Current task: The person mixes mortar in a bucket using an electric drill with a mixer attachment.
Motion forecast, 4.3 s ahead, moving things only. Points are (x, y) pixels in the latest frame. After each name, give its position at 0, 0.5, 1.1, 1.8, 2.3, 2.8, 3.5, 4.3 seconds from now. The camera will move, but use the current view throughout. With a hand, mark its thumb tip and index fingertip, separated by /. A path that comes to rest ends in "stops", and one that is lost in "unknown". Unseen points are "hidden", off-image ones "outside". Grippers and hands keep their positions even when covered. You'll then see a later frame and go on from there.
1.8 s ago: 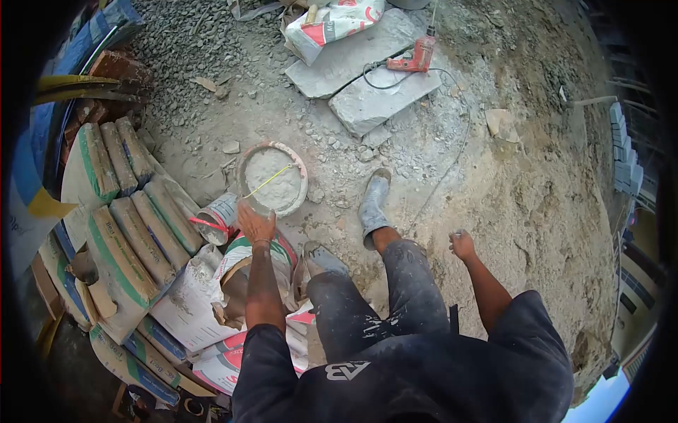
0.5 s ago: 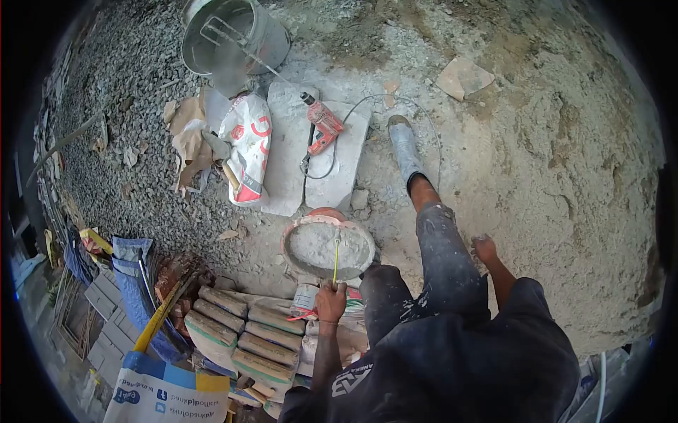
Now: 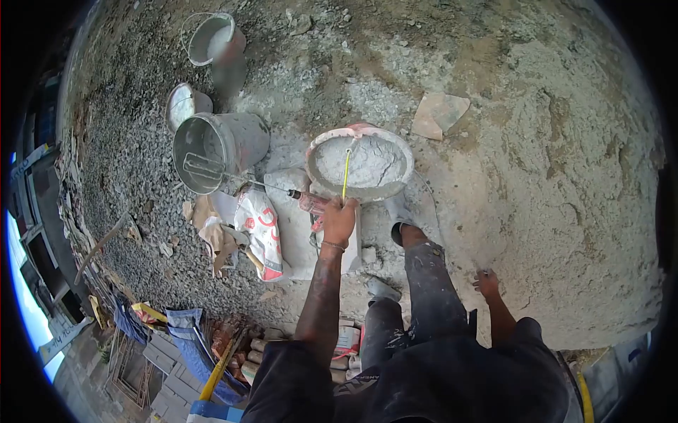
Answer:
mortar bucket with yellow handle: (359, 164) (365, 94) stops
red electric drill with mixer attachment: (311, 203) (311, 203) (314, 204) (322, 217) (391, 228) (404, 172) (396, 164) (397, 171)
left hand: (353, 200)/(353, 209) (400, 103)/(385, 97) (323, 202)/(310, 215) (321, 208)/(318, 212) (387, 223)/(400, 224) (392, 151)/(406, 158) (383, 143)/(397, 146) (396, 150)/(403, 155)
right hand: (478, 270)/(477, 271) (469, 306)/(469, 308) (469, 287)/(468, 290) (407, 268)/(421, 239) (402, 288)/(413, 254) (408, 204)/(427, 189) (392, 191)/(413, 186) (404, 201)/(420, 190)

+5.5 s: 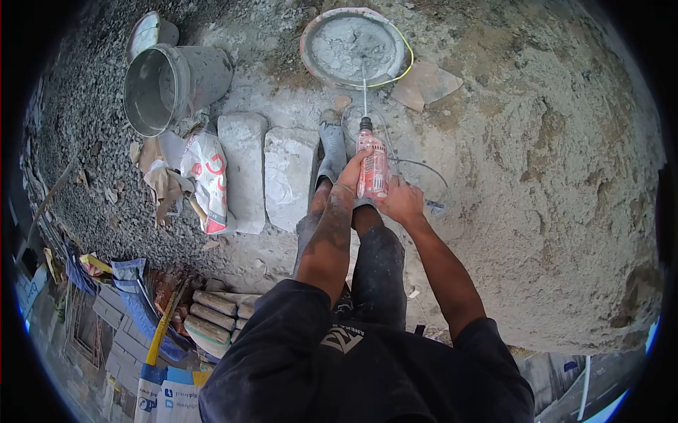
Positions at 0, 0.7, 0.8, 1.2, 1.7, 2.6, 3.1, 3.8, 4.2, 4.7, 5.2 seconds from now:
red electric drill with mixer attachment: (372, 165) (373, 167) (371, 167) (377, 163) (379, 160) (353, 161) (353, 163) (354, 163) (358, 161) stops
left hand: (369, 149)/(383, 155) (368, 151)/(382, 154) (367, 152)/(381, 155) (355, 171)/(358, 175) (386, 145)/(382, 156) (361, 149)/(357, 158) (361, 151)/(355, 161) (364, 151)/(353, 153) (375, 167)/(370, 169) (375, 163)/(370, 165) (373, 159)/(366, 158)
right hand: (378, 203)/(394, 186) (381, 203)/(395, 185) (380, 203)/(394, 186) (390, 195)/(401, 177) (393, 198)/(404, 177) (360, 200)/(376, 183) (359, 200)/(375, 183) (361, 196)/(376, 182) (368, 202)/(382, 183) (374, 201)/(388, 182) (373, 199)/(387, 180)

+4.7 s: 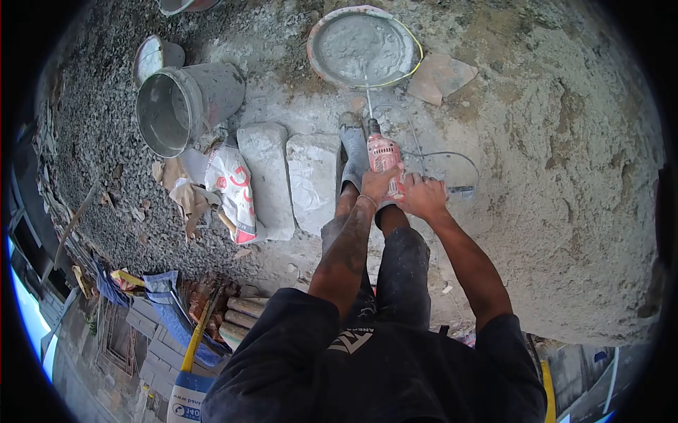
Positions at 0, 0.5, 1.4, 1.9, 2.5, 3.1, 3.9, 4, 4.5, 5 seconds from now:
red electric drill with mixer attachment: (386, 163) (382, 162) (396, 166) (397, 172) (393, 172) (395, 167) (383, 164) (382, 162) (368, 168) (358, 165)
left hand: (398, 164)/(393, 167) (394, 161)/(388, 160) (391, 139)/(405, 152) (390, 147)/(404, 158) (379, 148)/(398, 153) (377, 146)/(400, 150) (370, 147)/(390, 149) (369, 146)/(389, 148) (356, 151)/(374, 152) (346, 151)/(364, 153)
right hand: (399, 203)/(412, 183) (399, 202)/(410, 181) (396, 206)/(417, 189) (403, 210)/(421, 194) (397, 208)/(417, 191) (405, 205)/(420, 186) (396, 201)/(411, 176) (396, 200)/(410, 175) (380, 203)/(396, 181) (367, 199)/(384, 180)

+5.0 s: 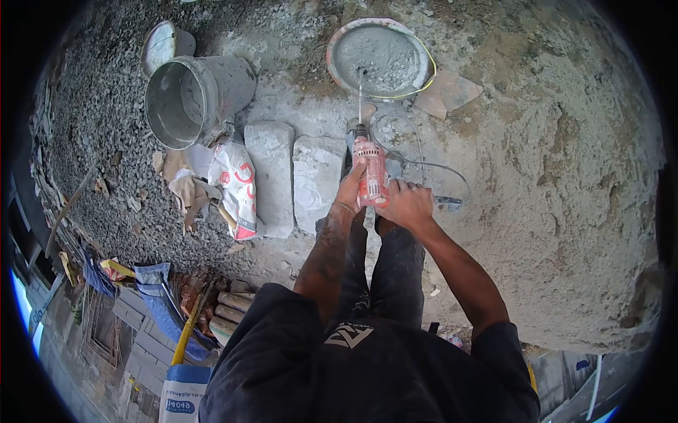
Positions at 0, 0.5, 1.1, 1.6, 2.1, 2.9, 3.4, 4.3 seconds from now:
red electric drill with mixer attachment: (371, 173) (364, 175) (363, 172) (372, 166) (382, 160) (362, 163) (359, 173) (376, 173)
left hand: (361, 159)/(376, 162) (357, 163)/(370, 164) (355, 161)/(369, 163) (366, 154)/(376, 155) (384, 149)/(385, 155) (372, 149)/(373, 152) (361, 154)/(369, 158) (377, 159)/(384, 164)
right hand: (379, 205)/(395, 189) (373, 207)/(388, 191) (370, 204)/(386, 189) (378, 199)/(393, 184) (383, 196)/(399, 182) (354, 190)/(365, 185) (358, 199)/(376, 192) (371, 199)/(388, 191)

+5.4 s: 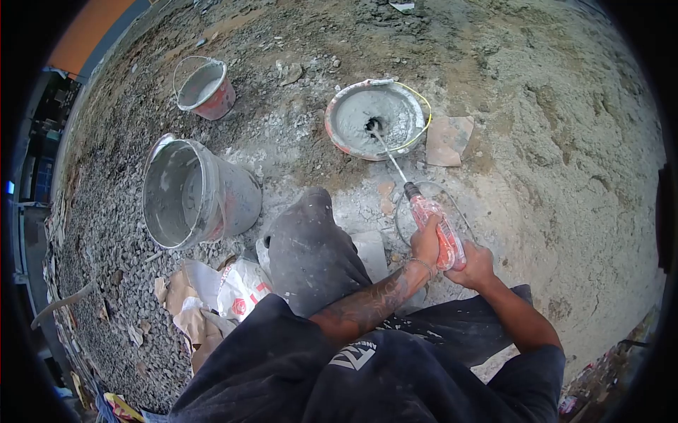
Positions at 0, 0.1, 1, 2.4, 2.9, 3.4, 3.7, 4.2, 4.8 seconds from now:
red electric drill with mixer attachment: (439, 232) (440, 230) (433, 221) (435, 223) (433, 222) (432, 221) (431, 220) (430, 220) (423, 222)
left hand: (437, 214)/(442, 221) (437, 213)/(443, 219) (427, 201)/(435, 206) (427, 203)/(436, 209) (423, 201)/(432, 206) (421, 200)/(432, 204) (421, 200)/(431, 204) (419, 198)/(429, 204) (412, 199)/(424, 205)

